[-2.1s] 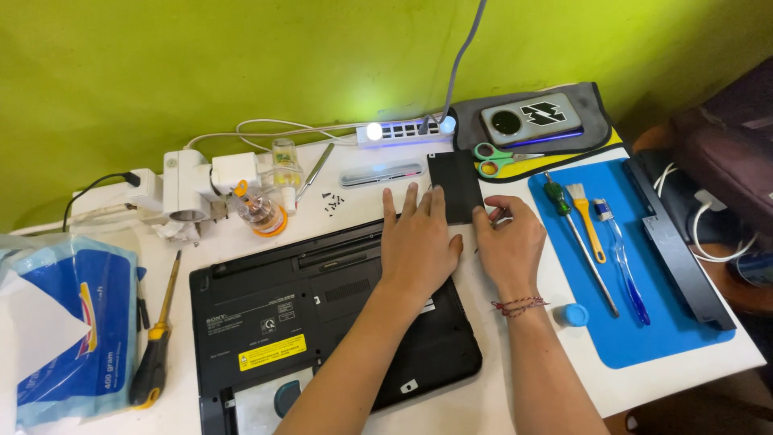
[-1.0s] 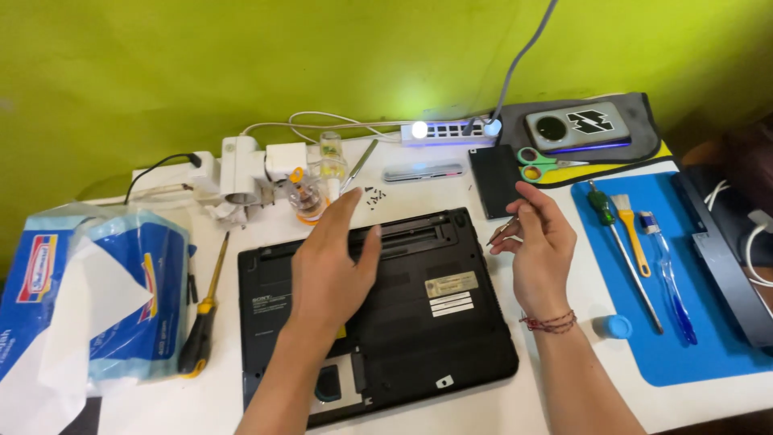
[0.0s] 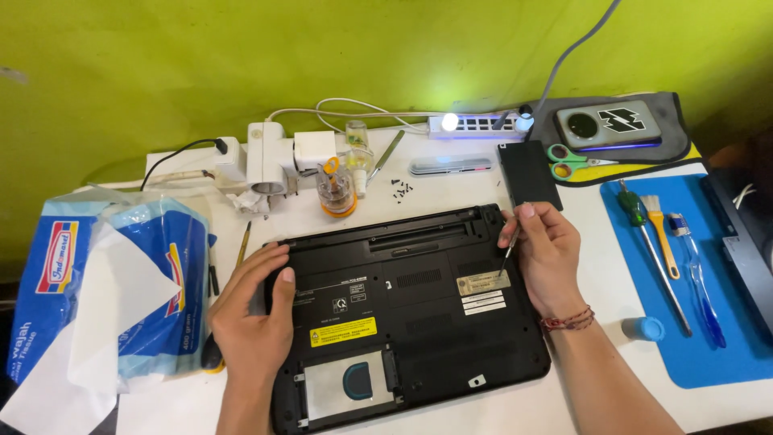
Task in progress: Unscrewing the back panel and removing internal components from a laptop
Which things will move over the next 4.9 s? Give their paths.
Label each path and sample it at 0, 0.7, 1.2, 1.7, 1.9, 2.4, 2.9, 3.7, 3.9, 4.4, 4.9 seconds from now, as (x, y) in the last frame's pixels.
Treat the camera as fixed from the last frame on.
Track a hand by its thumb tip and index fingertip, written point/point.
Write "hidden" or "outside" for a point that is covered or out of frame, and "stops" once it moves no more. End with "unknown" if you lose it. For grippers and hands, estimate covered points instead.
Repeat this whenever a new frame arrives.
small silver precision screwdriver: (512, 245) (543, 231) (554, 240) (559, 245) (567, 244) (565, 246) (563, 247) (535, 237) (533, 235) (530, 233) (522, 226)
left hand: (285, 269)/(290, 258) (242, 277)/(234, 241) (223, 290)/(215, 245) (223, 292)/(215, 250) (223, 291)/(216, 248) (210, 297)/(207, 259) (222, 286)/(216, 254) (262, 275)/(254, 240) (260, 275)/(249, 235) (261, 275)/(240, 233) (273, 258)/(247, 220)
right hand: (523, 208)/(515, 217) (558, 206)/(542, 212) (574, 204)/(556, 210) (582, 203)/(565, 208) (592, 204)/(574, 209) (586, 202)/(569, 206) (588, 202)/(572, 208) (539, 202)/(529, 214) (535, 206)/(526, 216) (535, 207)/(528, 217) (534, 196)/(520, 198)

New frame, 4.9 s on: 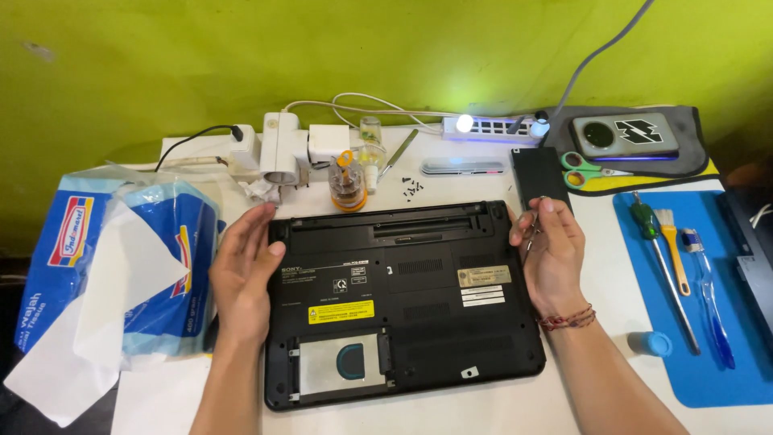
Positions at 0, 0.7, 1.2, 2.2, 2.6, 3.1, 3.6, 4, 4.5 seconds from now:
small silver precision screwdriver: (533, 231) (485, 291) (506, 353) (489, 364) stops
left hand: (282, 246)/(258, 207) (412, 339)/(405, 290) (455, 393)/(452, 317) (458, 384)/(454, 316) stops
right hand: (547, 201)/(533, 202) (500, 277)/(486, 281) (521, 344)/(502, 347) (483, 369)/(506, 356) (475, 372)/(500, 366) (491, 372)/(499, 364) (490, 371)/(488, 360) (487, 366)/(497, 353) (493, 370)/(491, 358)

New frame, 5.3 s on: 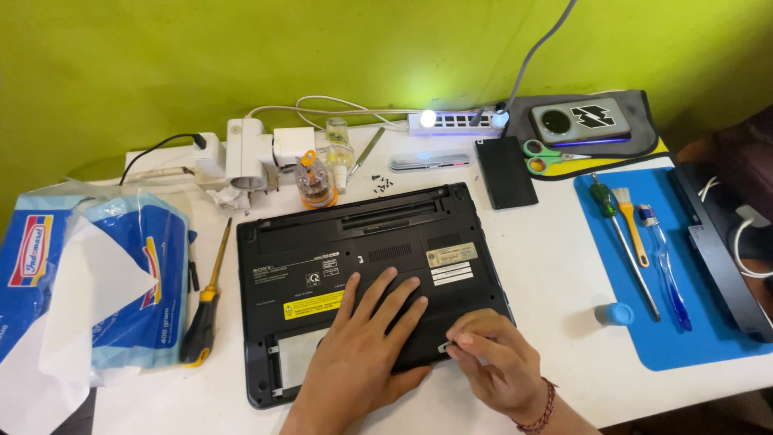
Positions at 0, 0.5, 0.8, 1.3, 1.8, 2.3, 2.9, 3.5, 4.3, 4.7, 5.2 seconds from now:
small silver precision screwdriver: (455, 343) (455, 344) (454, 342) (457, 342) (458, 342) (465, 341) (466, 341) (469, 340) (487, 340) (509, 325) (504, 320)
left hand: (430, 368)/(425, 302) (432, 367)/(424, 301) (430, 368)/(424, 301) (431, 368)/(424, 301) (431, 366)/(424, 300) (430, 368)/(425, 301) (430, 368)/(425, 302) (429, 368)/(424, 302) (460, 349)/(465, 343) (418, 249)/(423, 236) (362, 198)/(380, 160)
right hand: (456, 348)/(461, 336) (461, 346)/(462, 329) (457, 344)/(460, 337) (464, 344)/(469, 328) (466, 343)/(474, 329) (470, 344)/(480, 328) (469, 345)/(479, 329) (473, 345)/(484, 329) (496, 342)/(515, 327) (516, 323)/(531, 311) (511, 318)/(521, 306)

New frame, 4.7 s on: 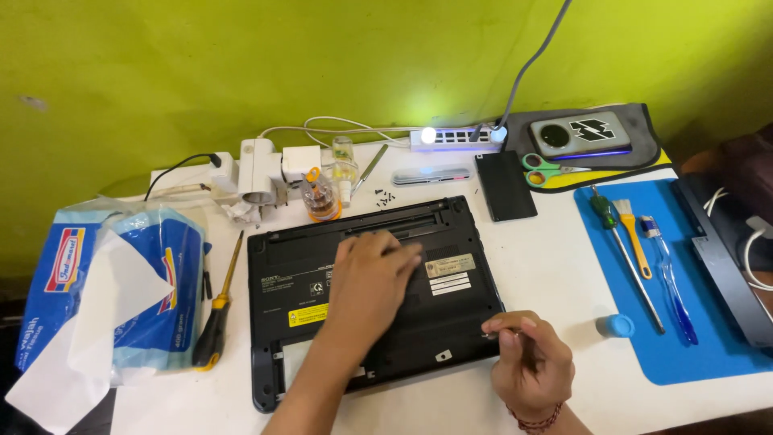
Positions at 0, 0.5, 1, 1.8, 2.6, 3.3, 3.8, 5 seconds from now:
small silver precision screwdriver: (502, 334) (498, 329) (496, 327) (497, 330) (496, 335) (510, 315) (514, 313) (545, 353)
left hand: (417, 260)/(422, 247) (366, 212)/(383, 175) (391, 253)/(387, 244) (411, 254)/(377, 221) (424, 237)/(387, 205) (305, 340)/(295, 305) (307, 336)/(297, 302) (517, 360)/(504, 319)
right hand: (510, 332)/(524, 319) (505, 327)/(514, 315) (509, 321)/(521, 307) (514, 320)/(523, 307) (510, 321)/(519, 308) (525, 294)/(526, 275) (536, 293)/(538, 274) (548, 354)/(567, 345)

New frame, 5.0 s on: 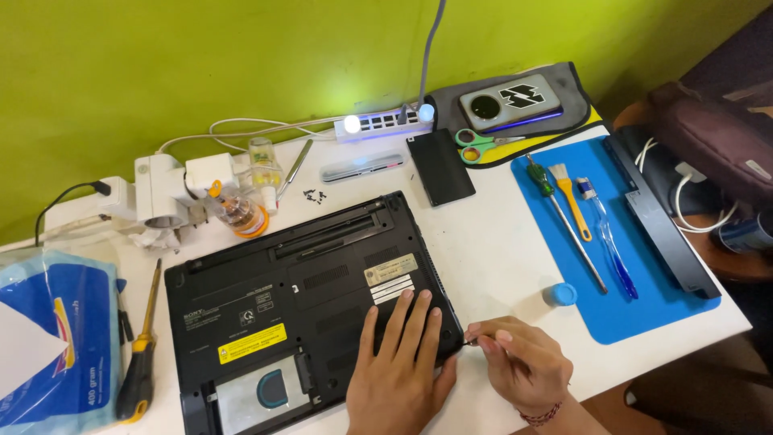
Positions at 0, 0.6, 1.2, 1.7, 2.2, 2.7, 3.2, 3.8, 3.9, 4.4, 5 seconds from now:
small silver precision screwdriver: (481, 341) (471, 343) (467, 338) (468, 338) (466, 334) (465, 335) (470, 335) stops
right hand: (487, 341)/(499, 331) (468, 342)/(483, 339) (479, 339)/(481, 330) (464, 338)/(476, 332) (472, 335)/(476, 330) (478, 339)/(477, 335) (471, 337)/(480, 334) (479, 335)/(477, 326) (469, 338)/(480, 333) (478, 331)/(480, 324) (479, 332)/(485, 322)

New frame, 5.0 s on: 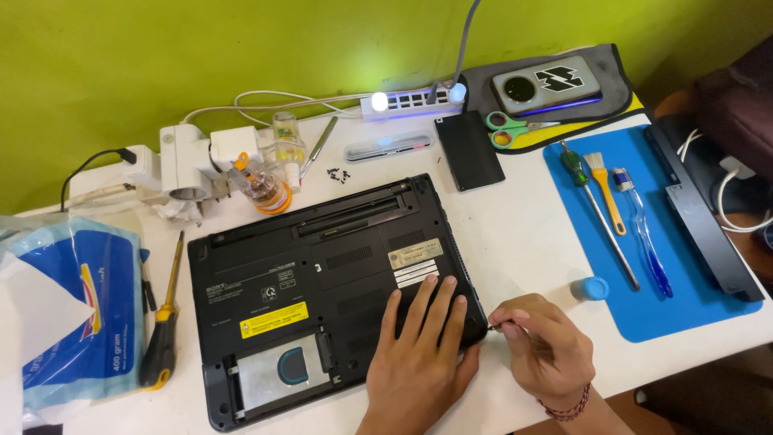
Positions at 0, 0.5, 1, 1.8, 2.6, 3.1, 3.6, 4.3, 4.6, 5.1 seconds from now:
small silver precision screwdriver: (500, 325) (507, 328) (507, 331) (524, 315) (521, 290) (493, 273) (474, 215) (441, 188) (442, 182) (468, 173)
left hand: (480, 337)/(463, 301) (483, 337)/(466, 305) (473, 333)/(468, 333) (334, 191)/(338, 202) (274, 267)/(277, 258) (221, 305)/(197, 264) (219, 267)/(193, 233) (209, 276)/(190, 239) (197, 280)/(184, 237) (187, 263)/(193, 242)
right hand: (506, 322)/(516, 312) (519, 322)/(529, 312) (532, 324)/(543, 316) (531, 314)/(554, 302) (518, 295)/(528, 279) (493, 284)/(491, 273) (455, 190)/(444, 198) (448, 193)/(441, 215) (450, 185)/(441, 206) (468, 180)/(460, 169)

